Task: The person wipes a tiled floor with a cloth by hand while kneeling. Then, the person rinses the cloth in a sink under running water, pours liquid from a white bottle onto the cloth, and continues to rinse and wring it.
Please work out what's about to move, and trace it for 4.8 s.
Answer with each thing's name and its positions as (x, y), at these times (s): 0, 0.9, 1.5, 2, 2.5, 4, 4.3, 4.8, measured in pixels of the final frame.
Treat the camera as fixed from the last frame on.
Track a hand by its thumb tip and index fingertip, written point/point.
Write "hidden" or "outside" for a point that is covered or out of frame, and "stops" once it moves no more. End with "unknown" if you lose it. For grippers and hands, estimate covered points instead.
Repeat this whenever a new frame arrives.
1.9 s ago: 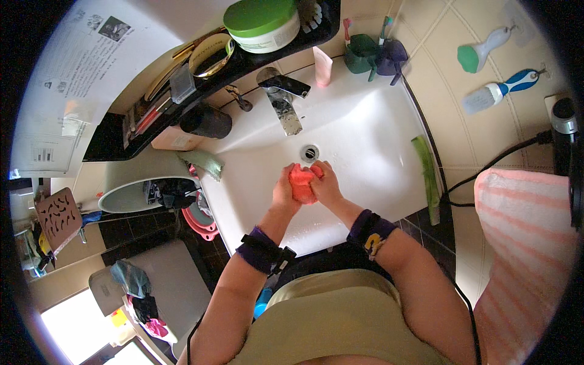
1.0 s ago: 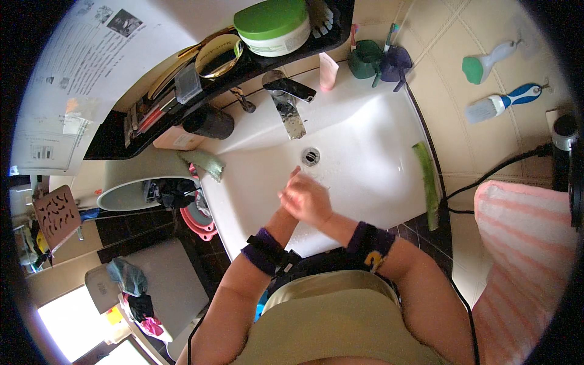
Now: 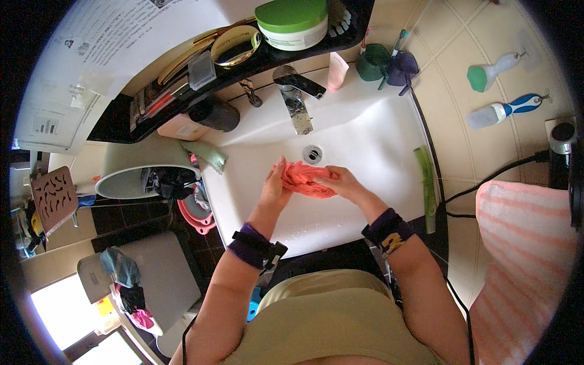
coral pink cloth: (308, 180) (317, 191) (311, 181) (314, 196) (301, 187) (306, 186) (302, 176) (295, 176)
left hand: (280, 161)/(286, 163) (315, 173)/(326, 169) (275, 163)/(285, 168) (305, 173)/(310, 171) (325, 193)/(320, 179) (299, 176)/(303, 168) (274, 160)/(287, 163) (275, 154)/(282, 149)
right hand: (315, 179)/(319, 175) (307, 168)/(317, 175) (328, 173)/(329, 168) (296, 175)/(307, 178) (291, 180)/(298, 179) (317, 175)/(309, 159) (324, 158)/(321, 153) (308, 187)/(303, 176)

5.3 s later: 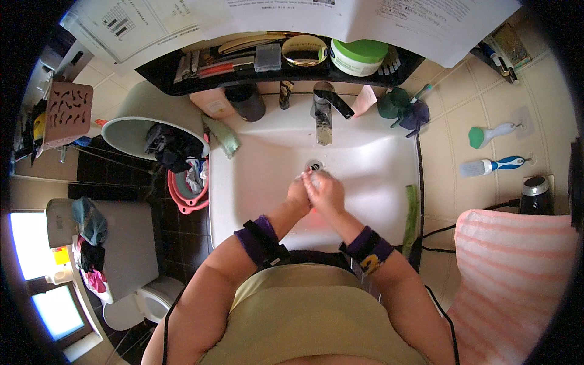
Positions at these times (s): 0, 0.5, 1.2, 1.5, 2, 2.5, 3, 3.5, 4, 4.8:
coral pink cloth: (308, 185) (317, 189) (304, 185) (302, 176) (333, 186) (309, 187) (303, 173) (303, 177) (304, 182) (297, 165)
left hand: (308, 168)/(320, 175) (315, 171)/(322, 178) (299, 179)/(303, 179) (278, 168)/(288, 167) (298, 174)/(308, 179) (308, 176)/(309, 178) (286, 170)/(293, 165) (310, 183)/(311, 176) (300, 174)/(304, 170) (274, 164)/(279, 160)
right hand: (306, 171)/(315, 177) (313, 170)/(319, 176) (313, 191)/(315, 179) (319, 181)/(313, 172) (290, 176)/(300, 179) (314, 159)/(316, 170) (317, 166)/(319, 165) (293, 172)/(299, 171) (303, 157)/(308, 168) (321, 172)/(318, 163)

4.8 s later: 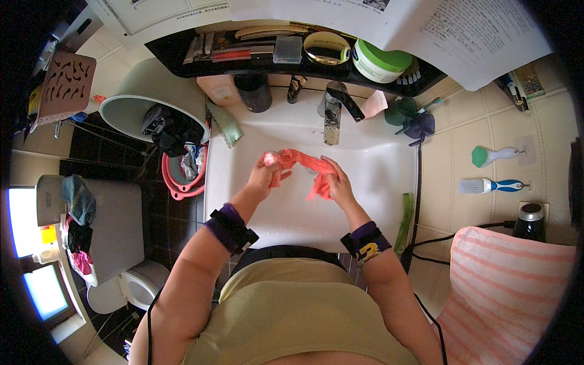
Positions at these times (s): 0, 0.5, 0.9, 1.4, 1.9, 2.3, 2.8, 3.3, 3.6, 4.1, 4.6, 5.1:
coral pink cloth: (300, 162) (305, 182) (296, 181) (306, 179) (304, 159) (293, 172) (303, 199) (297, 178) (295, 175) (313, 174) (296, 174) (291, 178)
left hand: (278, 158)/(282, 155) (305, 162)/(314, 162) (309, 200)/(310, 183) (303, 161)/(308, 173) (284, 163)/(291, 152) (289, 162)/(299, 160) (309, 172)/(308, 176) (310, 182)/(312, 175) (313, 180)/(309, 174) (298, 185)/(293, 183) (292, 164)/(295, 165) (258, 151)/(263, 156)
right hand: (324, 172)/(321, 162) (297, 166)/(307, 170) (292, 169)/(300, 172) (313, 159)/(321, 169) (329, 170)/(327, 157) (281, 185)/(295, 180) (300, 164)/(307, 173) (288, 174)/(294, 176) (291, 171)/(297, 176) (338, 150)/(322, 160) (309, 172)/(302, 171) (318, 175)/(327, 160)

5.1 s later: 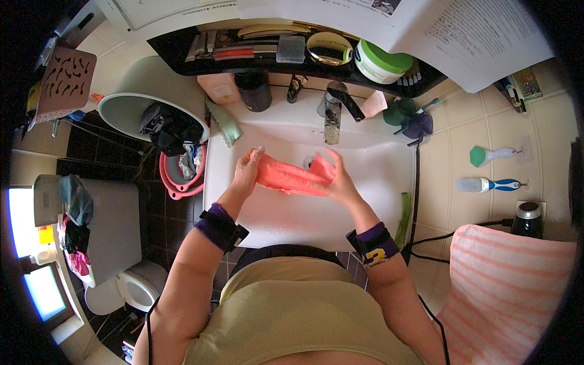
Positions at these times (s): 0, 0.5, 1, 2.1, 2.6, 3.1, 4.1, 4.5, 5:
coral pink cloth: (292, 177) (294, 176) (310, 189) (298, 181) (301, 179) (315, 192) (299, 174) (308, 180) (308, 178)
left hand: (260, 149)/(265, 154) (287, 161)/(298, 163) (310, 166)/(317, 165) (277, 163)/(278, 151) (294, 165)/(299, 159) (321, 165)/(318, 165) (285, 152)/(293, 152) (303, 163)/(306, 158) (300, 174)/(304, 161)
right hand: (320, 173)/(328, 160) (275, 189)/(289, 184) (308, 162)/(313, 169) (317, 192)/(304, 193) (305, 174)/(307, 173) (310, 166)/(315, 169) (316, 186)/(315, 166) (322, 173)/(319, 174) (327, 170)/(327, 174)

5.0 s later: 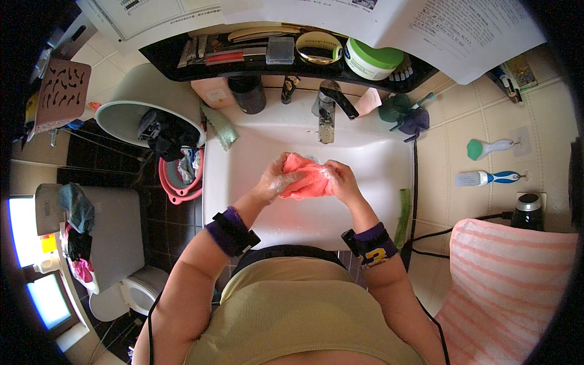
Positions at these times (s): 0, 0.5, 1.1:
left hand: (296, 175)/(300, 161) (300, 162)/(303, 156) (314, 181)/(311, 171)
right hand: (323, 170)/(324, 174) (326, 165)/(325, 164) (307, 167)/(307, 161)

